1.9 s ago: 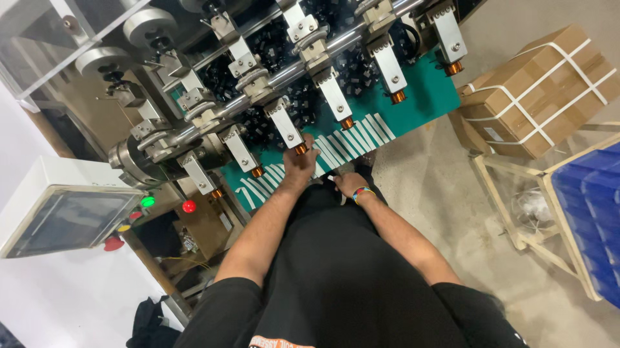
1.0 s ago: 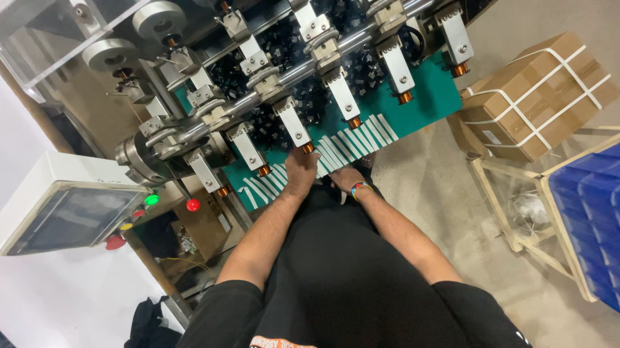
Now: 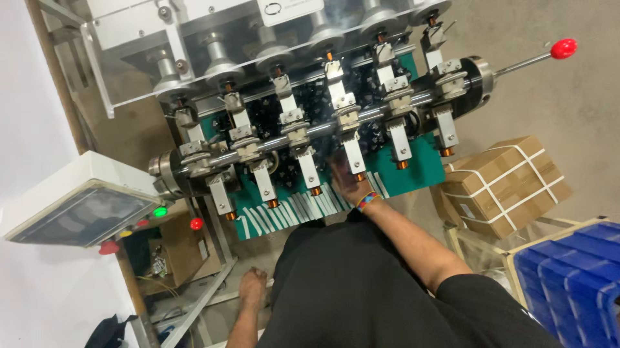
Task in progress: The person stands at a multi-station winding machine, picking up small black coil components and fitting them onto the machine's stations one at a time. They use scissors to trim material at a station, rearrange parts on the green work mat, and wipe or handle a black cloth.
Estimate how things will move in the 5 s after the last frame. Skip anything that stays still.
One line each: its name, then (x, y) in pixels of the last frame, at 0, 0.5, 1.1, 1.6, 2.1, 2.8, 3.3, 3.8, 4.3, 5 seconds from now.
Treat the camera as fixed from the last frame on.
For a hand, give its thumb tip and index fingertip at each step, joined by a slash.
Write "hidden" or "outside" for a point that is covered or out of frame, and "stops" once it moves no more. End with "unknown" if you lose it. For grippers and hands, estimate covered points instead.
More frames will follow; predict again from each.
black-handled scissors: (411, 123) (439, 142) (492, 179) (443, 72) (484, 73) (502, 102) (509, 117) (480, 88) (400, 95) (435, 107)
left hand: (267, 266)/(259, 265) (307, 232)/(300, 234) (373, 142)/(376, 143) (407, 64)/(392, 72) (420, 43)/(410, 45) (407, 40)/(402, 38) (405, 62)/(398, 69) (392, 44)/(381, 51) (353, 66)/(346, 71) (374, 69)/(364, 66)
right hand: (332, 175)/(327, 155) (376, 121)/(385, 112) (523, 182)/(495, 167) (456, 81)/(440, 57) (497, 79)/(486, 52) (519, 108)/(507, 80) (526, 126)/(511, 99) (503, 97)/(489, 65) (412, 105)/(405, 75) (461, 120)/(439, 89)

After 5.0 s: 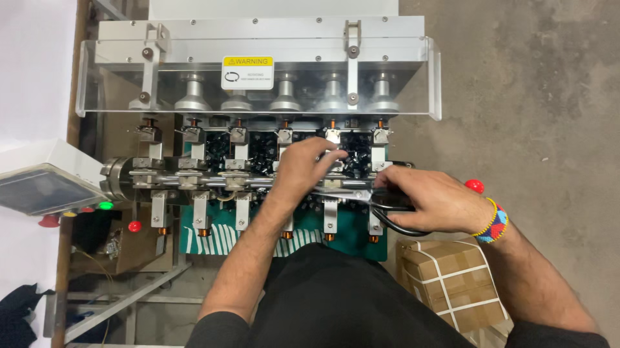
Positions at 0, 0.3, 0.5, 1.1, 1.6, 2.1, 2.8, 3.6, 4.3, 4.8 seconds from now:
black-handled scissors: (376, 199) (308, 171) (293, 173) (315, 219) (234, 171) (262, 204) (186, 171) (144, 193) (102, 168) (220, 253)
left hand: (336, 149)/(331, 143) (283, 143)/(275, 147) (282, 143)/(276, 145) (310, 146)/(306, 145) (244, 147)/(238, 149) (250, 149)/(249, 143) (207, 144)/(201, 148) (232, 146)/(231, 142) (164, 143)/(160, 145) (174, 151)/(170, 150)
right hand: (390, 219)/(382, 185) (330, 195)/(334, 157) (318, 186)/(315, 157) (358, 227)/(347, 200) (279, 183)/(282, 152) (318, 215)/(310, 187) (242, 184)/(245, 151) (260, 222)/(254, 191) (206, 187)/(207, 160) (292, 274)/(291, 257)

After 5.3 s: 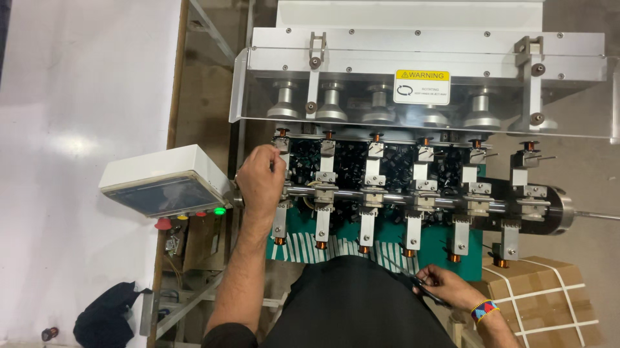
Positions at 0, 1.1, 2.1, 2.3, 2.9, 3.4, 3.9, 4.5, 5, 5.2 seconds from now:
black-handled scissors: (418, 283) hidden hidden hidden hidden (478, 210) stops
copper coil on black bobbin: (503, 263) hidden (492, 254) (477, 266) (364, 281) (373, 288) (380, 265) (389, 276) (395, 282) (370, 274)
white tape strip: hidden hidden hidden hidden (423, 260) (423, 260) (423, 260) (413, 253) (392, 284) (377, 276)
left hand: (277, 154)/(275, 153) (492, 247)/(515, 236) (437, 251)/(431, 253) (418, 270)/(419, 255) (358, 269)/(361, 249) (363, 273)/(366, 255) (367, 256)/(366, 239) (374, 271)/(369, 253) (382, 276)/(387, 259) (366, 266)/(367, 248)
right hand: (421, 284)/(419, 276) (415, 272)/(414, 263) (458, 221)/(445, 226) (453, 237)/(441, 247) (377, 271)/(366, 288) (374, 278)/(375, 281) (397, 256)/(402, 244) (400, 258)/(399, 255) (389, 271)/(389, 257) (378, 282)/(375, 281)

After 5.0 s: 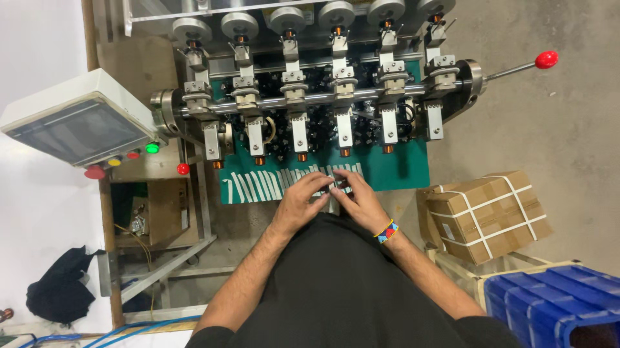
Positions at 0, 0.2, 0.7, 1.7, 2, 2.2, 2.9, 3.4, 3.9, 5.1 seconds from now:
copper coil on black bobbin: (328, 184) (306, 182) (301, 197) (391, 183) (392, 165) stops
copper coil on black bobbin: (388, 149) (388, 149) (388, 149) (388, 149) (388, 149) (388, 149) (356, 191) (298, 185) (309, 201) (334, 187)
white tape strip: (334, 196) (318, 190) (306, 198) hidden hidden hidden hidden hidden hidden hidden
white tape strip: (362, 177) (362, 177) (362, 177) (362, 177) (362, 177) (362, 177) (362, 177) (362, 177) (362, 177) (341, 207)
left hand: (327, 194)/(329, 176) (313, 190)/(312, 172) (299, 197)/(313, 192) (372, 181)/(386, 160) (363, 151)/(365, 143) (341, 171)/(335, 172) (344, 203)/(349, 180) (308, 195)/(309, 177) (312, 207)/(318, 191) (333, 196)/(327, 178)
right hand: (337, 192)/(336, 180) (329, 205)/(327, 206) (318, 193)/(319, 187) (382, 187)/(388, 176) (378, 170)/(384, 156) (379, 182)/(379, 174) (358, 181)/(359, 198) (319, 193)/(316, 205) (329, 199)/(329, 198) (343, 203)/(341, 194)

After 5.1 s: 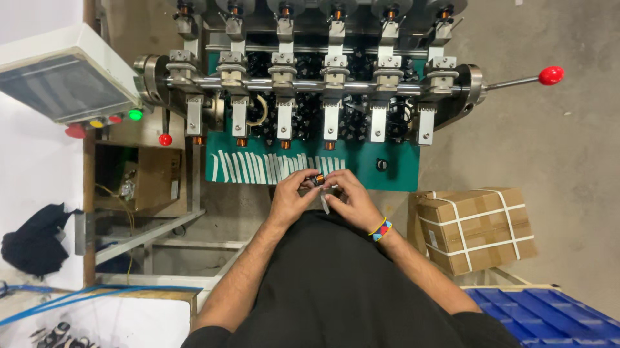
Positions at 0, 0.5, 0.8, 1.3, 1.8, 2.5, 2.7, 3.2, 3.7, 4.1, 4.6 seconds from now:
copper coil on black bobbin: (317, 180) (295, 171) (296, 180) (290, 184) (305, 184) (377, 160) stops
copper coil on black bobbin: (329, 146) (329, 146) (329, 146) (329, 146) (329, 146) (329, 146) (329, 146) (300, 186) (275, 172) (277, 198) (315, 183)
white tape strip: (324, 201) (312, 183) (305, 185) (301, 181) hidden hidden hidden hidden hidden hidden hidden
left hand: (319, 188)/(316, 170) (308, 181)/(308, 163) (293, 180)/(303, 174) (292, 198)/(301, 164) (313, 193)/(313, 166) (334, 155)/(329, 149) (322, 177)/(323, 181) (299, 195)/(307, 175) (299, 188)/(305, 167) (295, 199)/(308, 187) (319, 189)/(324, 171)
right hand: (328, 197)/(328, 187) (318, 198)/(317, 204) (319, 189)/(319, 185) (309, 187)/(311, 179) (311, 196)/(313, 180) (375, 160)/(383, 149) (339, 152)/(331, 146) (322, 178)/(321, 196) (315, 189)/(304, 198) (317, 189)/(315, 201) (337, 180)/(339, 186)

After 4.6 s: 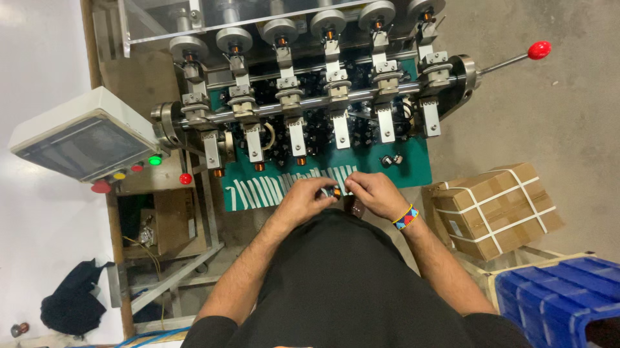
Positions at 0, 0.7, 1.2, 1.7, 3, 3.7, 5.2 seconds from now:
copper coil on black bobbin: (333, 191) (339, 175) (308, 191) (319, 188) (335, 180) (335, 187) (380, 168)
white tape strip: (355, 169) (355, 169) (355, 179) (327, 190) (345, 182) (342, 186) hidden
left hand: (334, 199)/(335, 181) (336, 184)/(330, 169) (312, 199)/(307, 184) (320, 198)/(322, 174) (327, 183)/(335, 171) (339, 197)/(331, 161) (251, 60)/(248, 65)
right hand: (350, 187)/(352, 193) (346, 204)/(342, 204) (347, 172)/(348, 169) (324, 188)/(325, 173) (349, 176)/(348, 172) (344, 181)/(342, 177) (374, 217)/(375, 212)

